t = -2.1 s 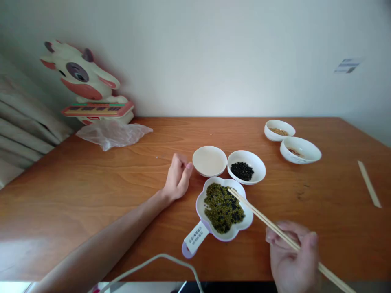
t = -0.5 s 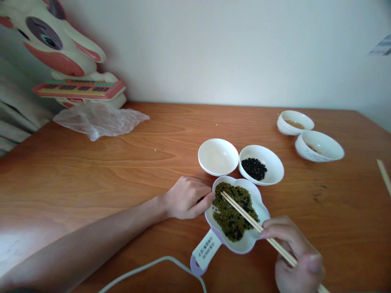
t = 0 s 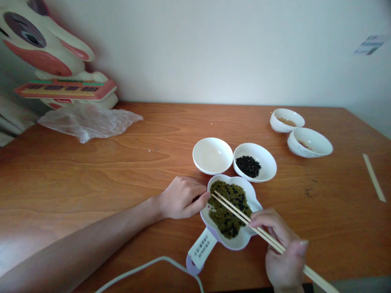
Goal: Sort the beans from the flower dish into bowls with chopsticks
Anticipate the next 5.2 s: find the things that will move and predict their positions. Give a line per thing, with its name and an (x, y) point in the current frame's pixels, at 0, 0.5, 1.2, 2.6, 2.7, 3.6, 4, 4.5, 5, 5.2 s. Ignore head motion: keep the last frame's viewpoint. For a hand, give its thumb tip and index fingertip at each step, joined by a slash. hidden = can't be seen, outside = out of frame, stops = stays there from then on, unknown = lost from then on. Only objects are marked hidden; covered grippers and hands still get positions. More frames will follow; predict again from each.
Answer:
pair of wooden chopsticks: (268, 238) (269, 237) (294, 221) (271, 240) (272, 239) (277, 242) (277, 244) (279, 244) (280, 247) (281, 248)
right hand: (310, 252)/(251, 230) (315, 252)/(255, 232) (378, 278)/(296, 219) (320, 259)/(254, 235) (315, 252)/(253, 234) (330, 263)/(259, 237) (334, 267)/(259, 238) (333, 264)/(261, 240) (340, 274)/(260, 242) (348, 281)/(265, 246)

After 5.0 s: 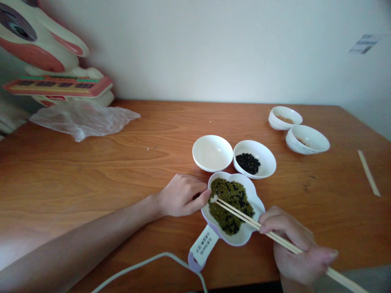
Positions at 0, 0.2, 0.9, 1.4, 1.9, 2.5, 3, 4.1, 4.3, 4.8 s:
pair of wooden chopsticks: (282, 241) (283, 242) (284, 241) (291, 241) (314, 218) (315, 220) (291, 241) (297, 242) (302, 238) (319, 220)
right hand: (342, 264)/(262, 237) (349, 271)/(267, 240) (333, 256)/(266, 238) (358, 264)/(277, 236) outside/(337, 237) outside/(309, 213) (376, 271)/(276, 242) (363, 262)/(279, 239) outside/(296, 236) outside/(312, 212)

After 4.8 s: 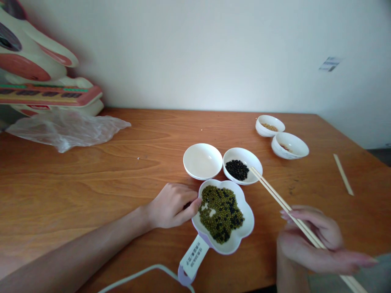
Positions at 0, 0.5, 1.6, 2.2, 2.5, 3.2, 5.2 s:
pair of wooden chopsticks: (299, 222) (269, 233) (267, 232) (262, 230) (265, 229) (291, 204) hidden
right hand: (375, 261)/(293, 215) (323, 244)/(256, 236) (308, 238)/(253, 235) (296, 229)/(249, 231) (303, 229)/(251, 231) (389, 247)/(302, 216) unknown

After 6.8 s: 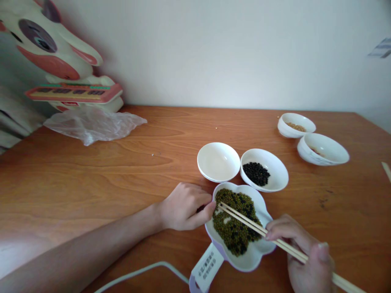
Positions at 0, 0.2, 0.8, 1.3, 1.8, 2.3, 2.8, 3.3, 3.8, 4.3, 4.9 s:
pair of wooden chopsticks: (282, 243) (285, 247) (292, 255) (305, 263) (299, 262) (299, 261) (301, 264) (303, 265) (307, 265) (306, 263) (329, 267)
right hand: (330, 254)/(269, 242) (335, 256)/(271, 244) (333, 257)/(272, 251) (380, 288)/(284, 256) (373, 291)/(280, 258) (352, 271)/(276, 253) (373, 291)/(280, 256) (362, 278)/(280, 259) outside/(285, 255) outside/(283, 256) outside/(328, 270)

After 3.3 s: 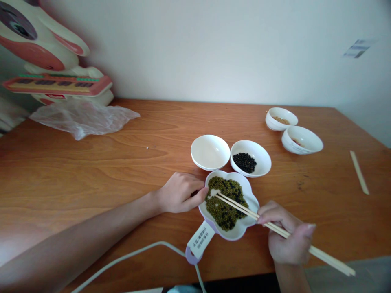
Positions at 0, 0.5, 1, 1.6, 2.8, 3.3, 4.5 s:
pair of wooden chopsticks: (276, 229) (280, 230) (279, 228) (296, 228) (278, 233) (277, 230) (280, 234)
right hand: (315, 231)/(260, 227) (333, 249)/(265, 225) (330, 242)/(263, 225) (384, 282)/(295, 231) (328, 252)/(261, 229) (314, 237)/(259, 227) (327, 249)/(261, 229)

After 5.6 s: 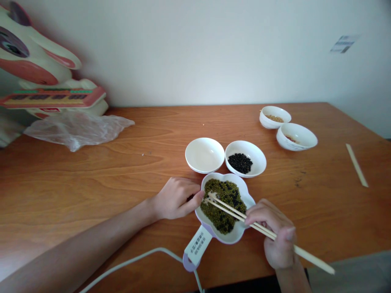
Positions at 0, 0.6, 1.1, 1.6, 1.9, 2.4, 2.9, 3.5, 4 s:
pair of wooden chopsticks: (263, 230) (268, 230) (277, 233) (274, 231) (270, 230) (271, 233) (274, 231) (289, 223) (307, 194)
right hand: (291, 237)/(246, 228) (299, 234)/(251, 229) (328, 247)/(260, 232) (317, 244)/(257, 230) (300, 235)/(253, 228) (305, 238)/(255, 233) (300, 225)/(257, 229) (335, 223)/(284, 224) (383, 209)/(304, 190)

